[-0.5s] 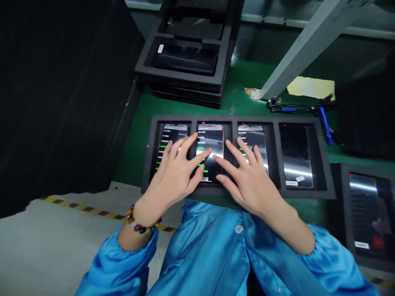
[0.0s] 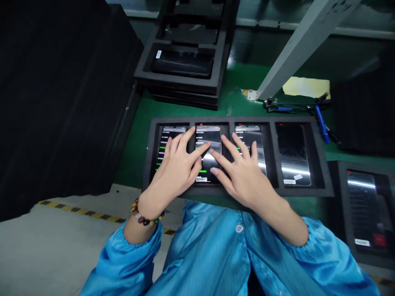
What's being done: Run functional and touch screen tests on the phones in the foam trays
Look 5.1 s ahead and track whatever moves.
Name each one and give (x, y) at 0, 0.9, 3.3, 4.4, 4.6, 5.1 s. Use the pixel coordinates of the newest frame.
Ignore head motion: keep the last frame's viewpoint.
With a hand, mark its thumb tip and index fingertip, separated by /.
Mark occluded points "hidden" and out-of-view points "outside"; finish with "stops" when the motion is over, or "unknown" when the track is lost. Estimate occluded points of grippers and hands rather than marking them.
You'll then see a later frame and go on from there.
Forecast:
black smartphone: (171, 146) (171, 146) (170, 164) (168, 172) stops
orange-edged smartphone: (208, 155) (208, 155) (208, 155) (204, 155) (206, 156) (206, 177)
silver-edged smartphone: (250, 148) (250, 148) hidden (256, 164) stops
left hand: (197, 158)/(209, 143) (196, 176)/(205, 157) (156, 157)/(149, 144) (138, 158)/(135, 149) (140, 158)/(137, 149) (142, 157)/(140, 150)
right hand: (212, 170)/(210, 152) (210, 186)/(209, 163) unknown

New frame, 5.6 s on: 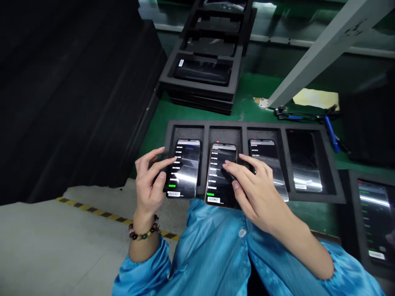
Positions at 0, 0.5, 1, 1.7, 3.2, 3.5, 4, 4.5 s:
short black USB cable: (296, 116) (296, 116) (296, 116) (300, 114) outside (279, 214) (275, 209) (283, 211)
left hand: (164, 171)/(174, 160) (167, 170)/(177, 157) (163, 164)/(170, 147) (164, 157)/(173, 139) (268, 136)/(263, 135) (271, 138)/(262, 136) (276, 141)/(270, 136) (275, 144)/(270, 133)
right hand: (237, 184)/(223, 167) (237, 183)/(222, 167) (281, 175)/(266, 161) (320, 122)/(315, 116) (378, 269)/(344, 251) (282, 220)/(276, 221) (276, 212)/(272, 217) (285, 218)/(280, 200)

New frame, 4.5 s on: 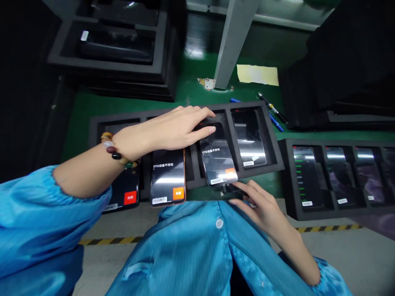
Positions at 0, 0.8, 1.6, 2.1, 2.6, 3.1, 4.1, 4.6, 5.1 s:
short black USB cable: hidden hidden (174, 233) (172, 226) (181, 213) stops
short black USB cable: hidden hidden hidden hidden hidden (133, 228) (132, 214) (127, 214) (144, 219)
left hand: (213, 129)/(214, 118) (213, 131)/(213, 123) (166, 142)/(173, 135) (166, 144)/(173, 132) (135, 141)/(150, 125) (111, 146)/(126, 135) (106, 143)/(124, 134) (105, 143)/(121, 134) (44, 185)/(81, 157)
right hand: (236, 199)/(230, 183) (244, 196)/(231, 187) (175, 230)/(177, 227) (174, 221)/(170, 216) unknown

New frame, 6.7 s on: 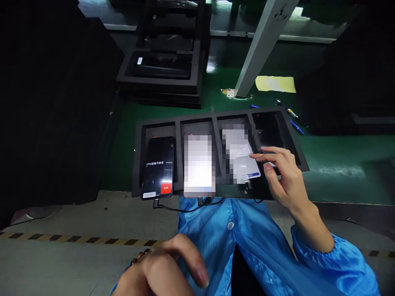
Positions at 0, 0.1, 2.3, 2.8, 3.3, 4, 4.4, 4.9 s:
blue pen: (297, 127) (297, 127) (357, 110) (294, 180) (292, 180) (293, 179) (307, 159) (262, 188)
right hand: (267, 166)/(256, 160) (264, 164)/(254, 157) (335, 117)/(349, 103) (263, 167)/(277, 174) (258, 170)/(278, 180) (260, 169)/(280, 180) (278, 147)/(286, 159) (229, 179)/(248, 187)

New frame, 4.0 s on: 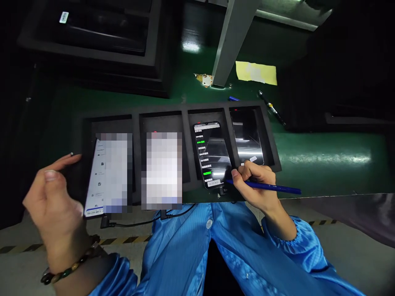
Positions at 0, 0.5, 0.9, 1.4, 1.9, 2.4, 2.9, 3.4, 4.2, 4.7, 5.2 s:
blue pen: (264, 187) (280, 167) (240, 198) (234, 199) (238, 196) (186, 196) (186, 195) (188, 194) (288, 137) (294, 145) (294, 145)
left hand: (60, 173)/(79, 156) (67, 170)/(94, 156) (83, 168)/(109, 156) (83, 170)/(111, 157) (84, 170)/(111, 158) (87, 174)/(111, 160) (88, 174)/(112, 161) (87, 174)/(112, 160) (136, 191)/(141, 169) (123, 208)/(137, 188) (115, 200)/(131, 182)
right hand: (233, 173)/(252, 186) (251, 152)/(259, 164) (196, 189)/(215, 200) (191, 192)/(211, 203) (192, 190)/(212, 202) (129, 205)/(149, 211) (129, 204)/(147, 209) (131, 207)/(149, 211) (292, 148)/(284, 128) (216, 199)/(194, 200) (209, 176)/(191, 167)

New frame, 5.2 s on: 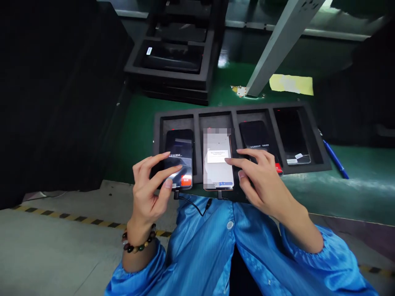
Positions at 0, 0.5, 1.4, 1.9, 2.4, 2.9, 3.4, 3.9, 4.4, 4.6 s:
left hand: (168, 180)/(180, 168) (160, 158)/(173, 147) (154, 144)/(167, 138) (157, 117)/(165, 120) (161, 109)/(164, 109) (166, 109)/(166, 109) (166, 110)/(167, 110) (166, 110)/(166, 109) (166, 113)/(166, 110) (161, 118)/(162, 115)
right hand: (244, 173)/(227, 163) (300, 175)/(285, 165) (290, 163)/(281, 150) (286, 167)/(275, 155) (287, 167)/(274, 157) (289, 171)/(273, 162) (290, 172)/(274, 163) (297, 167)/(284, 161) (294, 162)/(282, 153) (296, 159)/(282, 147)

